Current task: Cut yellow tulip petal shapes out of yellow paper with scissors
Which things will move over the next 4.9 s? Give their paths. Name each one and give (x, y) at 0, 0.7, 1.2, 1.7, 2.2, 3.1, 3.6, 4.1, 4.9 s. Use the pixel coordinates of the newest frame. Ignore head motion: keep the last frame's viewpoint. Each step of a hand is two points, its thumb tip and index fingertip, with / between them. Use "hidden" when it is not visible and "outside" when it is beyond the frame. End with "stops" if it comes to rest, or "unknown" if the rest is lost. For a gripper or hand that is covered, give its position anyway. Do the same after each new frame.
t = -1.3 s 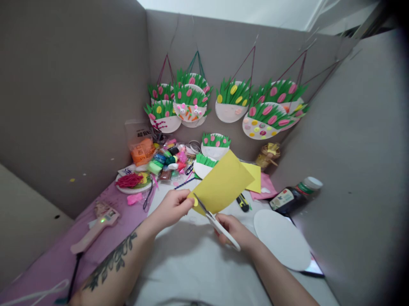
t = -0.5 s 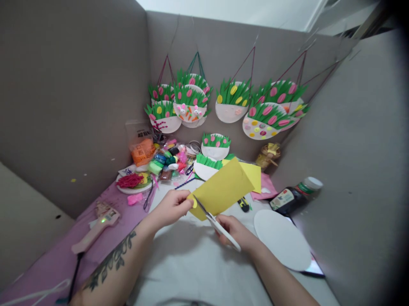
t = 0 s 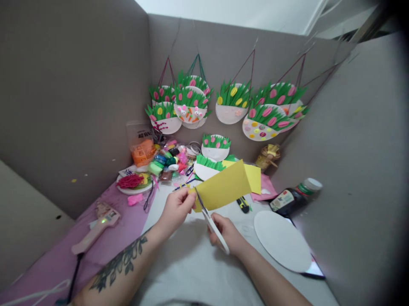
white-handled scissors: (210, 220) (211, 222) (211, 221) (212, 222) (210, 221) (213, 222) (215, 222) (215, 222) (224, 222)
yellow paper sheet with cut notches: (222, 187) (224, 195) (222, 195) (225, 199) (222, 197) (219, 210) (218, 211) (218, 210) (206, 206)
small yellow paper petal: hidden hidden hidden hidden hidden (195, 198) (195, 198) (194, 197) (174, 200)
left hand: (195, 194)/(193, 206) (194, 195)/(191, 207) (195, 198)/(193, 210) (196, 197)/(194, 210) (197, 198)/(195, 211) (195, 199)/(192, 211) (195, 198)/(191, 210) (192, 197)/(189, 208) (180, 187)/(179, 194)
right hand: (207, 238)/(213, 231) (212, 241)/(213, 234) (211, 241)/(213, 233) (211, 241)/(213, 234) (210, 240)/(211, 232) (211, 241)/(216, 234) (213, 241)/(218, 234) (214, 240)/(219, 234) (222, 242)/(225, 232)

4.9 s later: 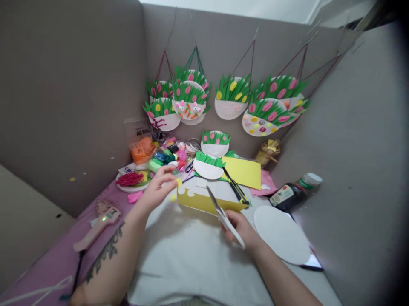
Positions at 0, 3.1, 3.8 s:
white-handled scissors: (224, 218) (230, 207) (245, 204)
yellow paper sheet with cut notches: (206, 202) (214, 188) (204, 184)
left hand: (179, 184)/(178, 191) (201, 218)/(206, 220) (203, 169)/(198, 169)
right hand: (222, 238)/(225, 228) (226, 223)/(225, 218) (241, 216)/(235, 211)

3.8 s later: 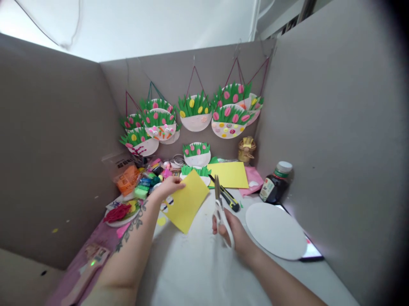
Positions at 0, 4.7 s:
white-handled scissors: (221, 212) (206, 223)
right hand: (216, 227)/(216, 222) (201, 240)/(205, 236)

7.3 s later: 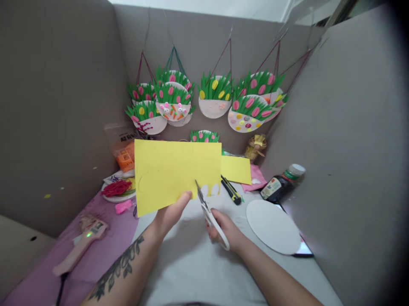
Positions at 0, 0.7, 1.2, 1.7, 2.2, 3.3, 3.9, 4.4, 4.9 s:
yellow paper sheet with cut notches: (177, 173) (178, 172) (182, 173) (183, 168) (185, 167) hidden (199, 168) (204, 169) (205, 170)

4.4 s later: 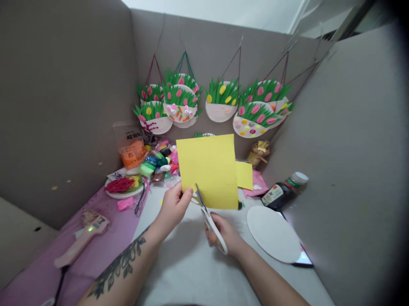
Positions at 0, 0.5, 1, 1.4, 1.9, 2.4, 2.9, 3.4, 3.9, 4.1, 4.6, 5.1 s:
yellow paper sheet with cut notches: (208, 171) (210, 172) (214, 176) (216, 177) (216, 177) (217, 178) (218, 182) (220, 181) (221, 183) (222, 184) stops
left hand: (191, 188)/(189, 196) (190, 190)/(187, 198) (191, 192)/(188, 199) (190, 192)/(192, 197) (191, 194)/(193, 198) (192, 196)/(194, 201) (190, 198)/(193, 203) (192, 190)/(189, 200) (192, 190)/(188, 203) (192, 190)/(188, 203) (193, 191)/(189, 204) (194, 193)/(190, 206)
right hand: (207, 239)/(208, 230) (205, 238)/(208, 230) (207, 239)/(212, 233) (209, 241)/(212, 234) (212, 241)/(212, 235) (213, 240)/(215, 233) (215, 241)/(218, 233) (213, 237)/(215, 230) stops

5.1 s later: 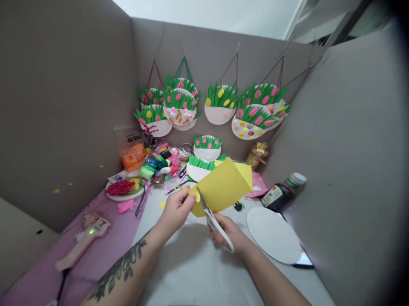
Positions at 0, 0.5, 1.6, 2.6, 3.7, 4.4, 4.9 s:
yellow paper sheet with cut notches: (222, 188) (221, 190) (218, 200) (215, 203) (207, 207) (206, 205) (199, 201)
small yellow paper petal: (195, 195) (194, 196) (194, 197) (193, 196) (191, 197) (190, 198) (185, 202)
left hand: (194, 194)/(190, 207) (194, 194)/(189, 207) (192, 195)/(187, 207) (190, 195)/(184, 205) (186, 195)/(182, 204) (186, 196)/(182, 206) (179, 198)/(174, 207)
right hand: (212, 239)/(213, 232) (212, 240)/(214, 232) (211, 241)/(217, 232) (213, 240)/(217, 233) (216, 240)/(220, 235) stops

